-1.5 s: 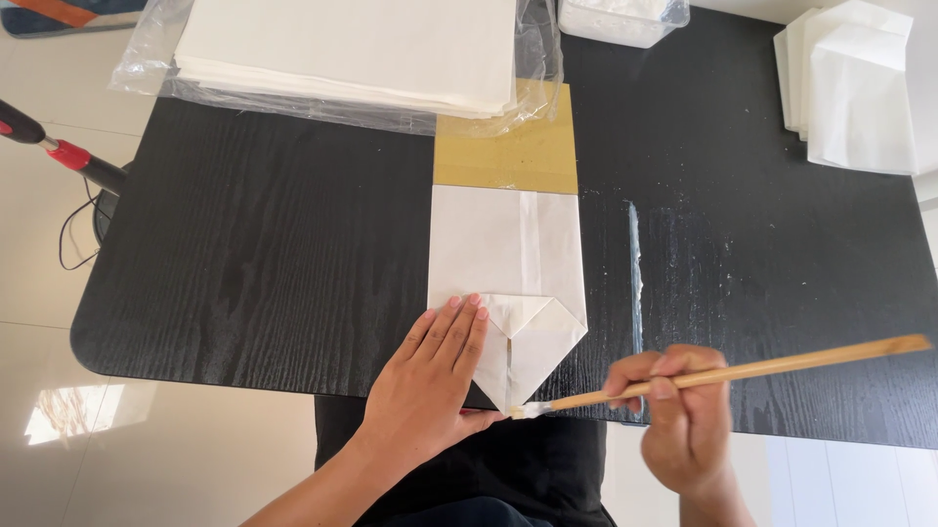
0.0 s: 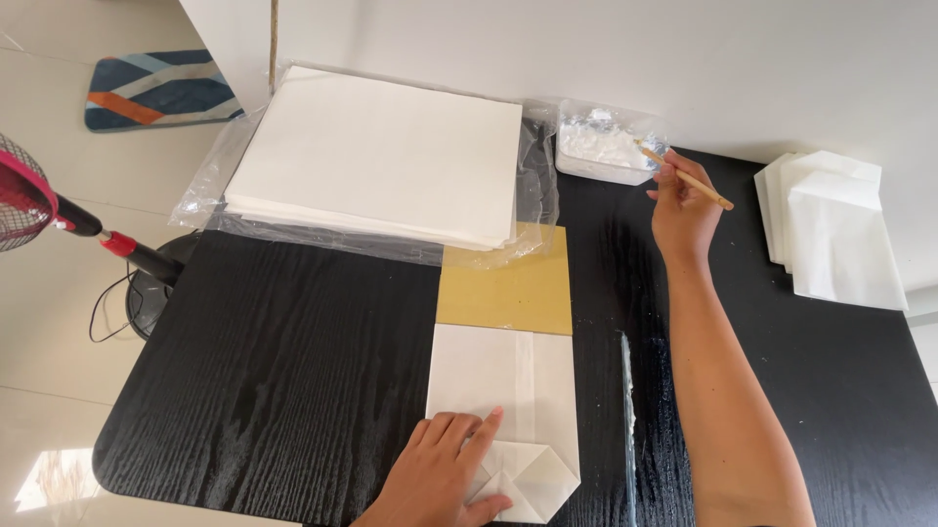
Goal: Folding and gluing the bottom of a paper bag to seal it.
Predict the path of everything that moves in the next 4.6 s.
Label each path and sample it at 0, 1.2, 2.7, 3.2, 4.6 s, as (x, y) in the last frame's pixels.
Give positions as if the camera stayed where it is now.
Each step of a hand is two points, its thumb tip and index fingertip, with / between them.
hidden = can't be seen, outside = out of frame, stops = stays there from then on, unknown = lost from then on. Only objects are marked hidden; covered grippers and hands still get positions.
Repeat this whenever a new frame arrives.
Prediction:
wooden glue brush: (683, 176) (670, 208) stops
white paper bag: (503, 417) (482, 460) outside outside (411, 449)
yellow cardboard template: (506, 290) (498, 325) (490, 453) (496, 450) (645, 421)
left hand: (512, 501)/(500, 414) outside outside/(455, 436) outside/(458, 432) (324, 469)/(322, 487)
right hand: (666, 164)/(664, 155) (550, 309)/(572, 276) (509, 463)/(521, 408) (482, 392)/(531, 346) (741, 385)/(748, 404)

